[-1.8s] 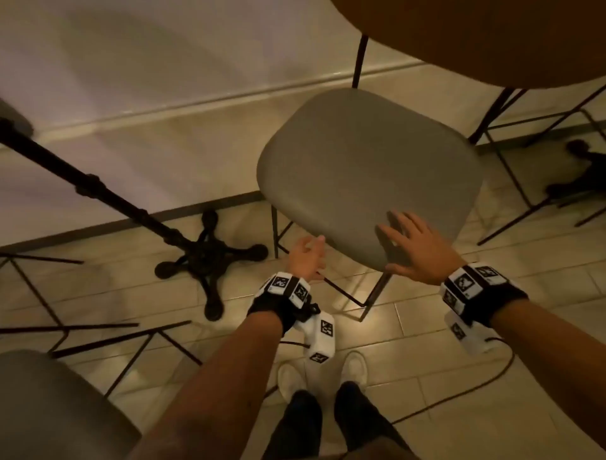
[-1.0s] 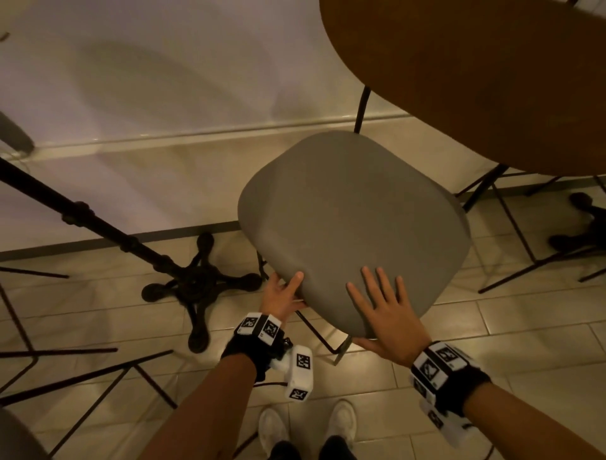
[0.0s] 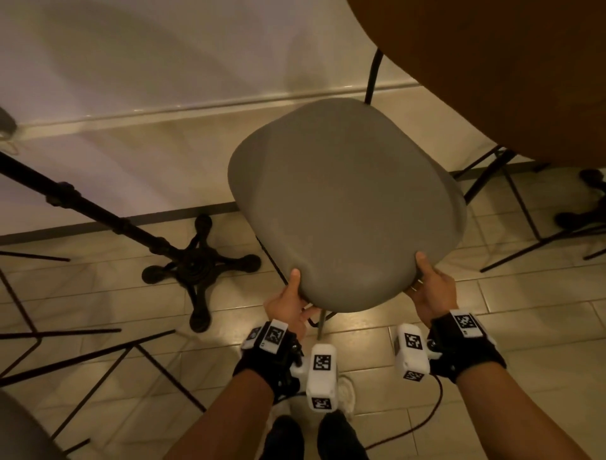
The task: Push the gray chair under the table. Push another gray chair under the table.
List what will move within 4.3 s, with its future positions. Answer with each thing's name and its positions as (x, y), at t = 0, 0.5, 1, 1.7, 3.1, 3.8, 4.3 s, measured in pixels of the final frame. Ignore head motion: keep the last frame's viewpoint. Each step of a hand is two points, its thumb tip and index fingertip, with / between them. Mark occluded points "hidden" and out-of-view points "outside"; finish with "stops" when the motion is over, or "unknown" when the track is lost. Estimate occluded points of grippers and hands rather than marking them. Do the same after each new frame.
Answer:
gray bar chair with brown wooden backrest: (347, 203) (333, 195) (327, 196) (304, 197) (246, 181) (228, 166) (228, 166)
left hand: (302, 271)/(308, 280) (273, 267)/(279, 278) (277, 269)/(281, 276) (231, 264)/(236, 269) (160, 263)/(168, 261) outside outside
right hand: (416, 255)/(410, 258) (404, 247)/(397, 251) (404, 248)/(397, 252) (375, 253)/(371, 257) (295, 231)/(300, 235) (284, 452)/(290, 456) outside

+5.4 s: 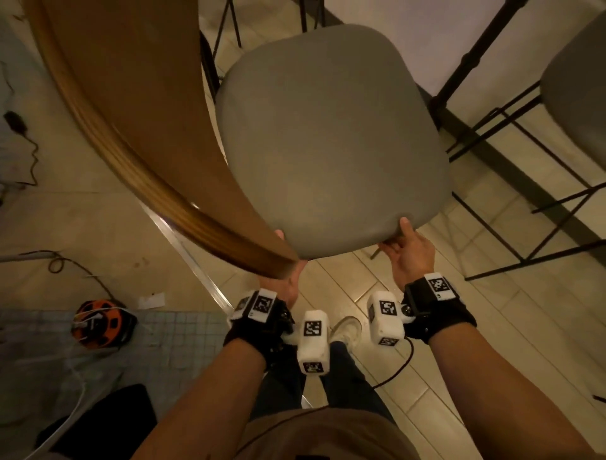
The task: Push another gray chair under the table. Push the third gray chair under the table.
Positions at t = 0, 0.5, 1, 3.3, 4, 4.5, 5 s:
gray bar chair with brown wooden backrest: (331, 142) (346, 137) (341, 145) (402, 153) stops
right hand: (401, 220)/(392, 221) (438, 208)/(431, 212) (449, 195)/(437, 200) (477, 242)/(473, 257) (337, 286)/(344, 295) (266, 208)/(271, 214) (232, 111)/(234, 124)

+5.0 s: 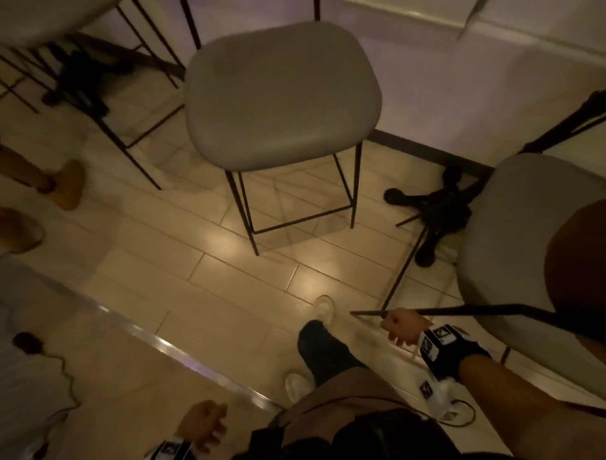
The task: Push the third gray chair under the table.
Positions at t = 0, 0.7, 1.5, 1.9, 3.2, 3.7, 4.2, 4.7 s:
gray bar chair with brown wooden backrest: (282, 95) (283, 109) (354, 108) (353, 112) (388, 80) (413, 70) (409, 77) (414, 84)
left hand: (225, 406)/(224, 421) (196, 78)/(206, 102) (282, 125)/(285, 134) (264, 88)/(263, 110) (317, 97)/(314, 111) (346, 76)/(338, 96) (342, 84)/(336, 104) (346, 96)/(346, 107)
right hand: (380, 322)/(386, 333) (264, 158)/(259, 162) (390, 150)/(389, 158) (334, 182)/(319, 192) (403, 139)/(401, 144) (439, 117)/(435, 129) (436, 124)/(435, 136) (439, 136)/(438, 140)

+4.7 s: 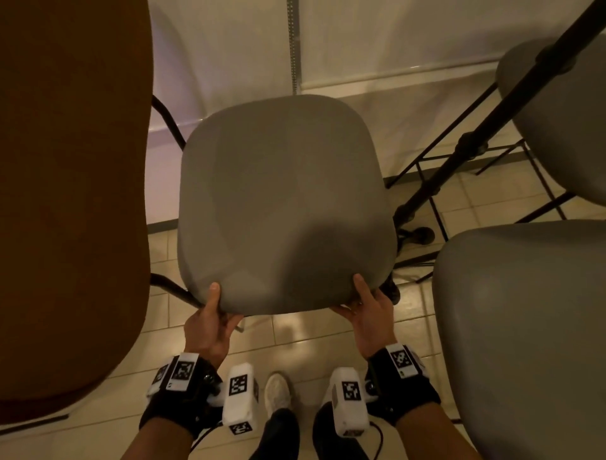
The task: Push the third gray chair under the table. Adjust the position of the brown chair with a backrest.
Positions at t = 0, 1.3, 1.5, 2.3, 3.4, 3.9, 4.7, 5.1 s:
gray bar chair with brown wooden backrest: (532, 337) (532, 337) (532, 337) (532, 337) outside outside (603, 359) outside
gray bar chair with brown wooden backrest: (287, 205) (305, 182) (297, 172) stops
left hand: (222, 285)/(230, 290) (247, 275)/(256, 291) (236, 365)/(235, 378) outside unknown
right hand: (355, 277)/(354, 270) (375, 252)/(369, 253) (357, 338)/(350, 348) outside unknown

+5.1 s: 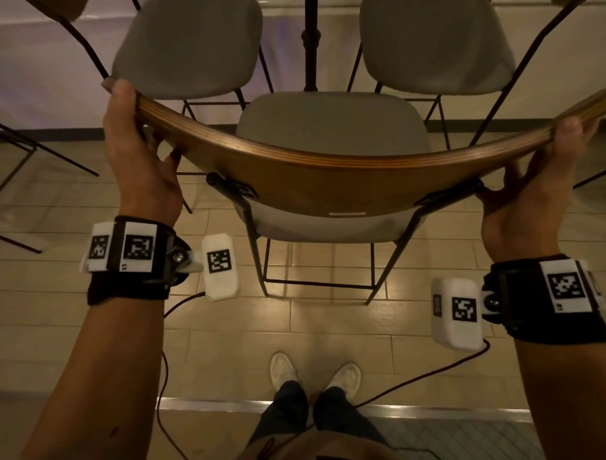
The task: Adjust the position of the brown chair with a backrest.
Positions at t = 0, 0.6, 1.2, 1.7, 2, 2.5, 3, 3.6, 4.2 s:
gray bar chair with brown wooden backrest: (333, 166) (335, 167) (319, 168) stops
left hand: (126, 86)/(136, 96) (132, 92)/(151, 103) (170, 170)/(189, 167) unknown
right hand: (535, 149)/(548, 147) (581, 113)/(570, 114) (486, 209)/(471, 193) unknown

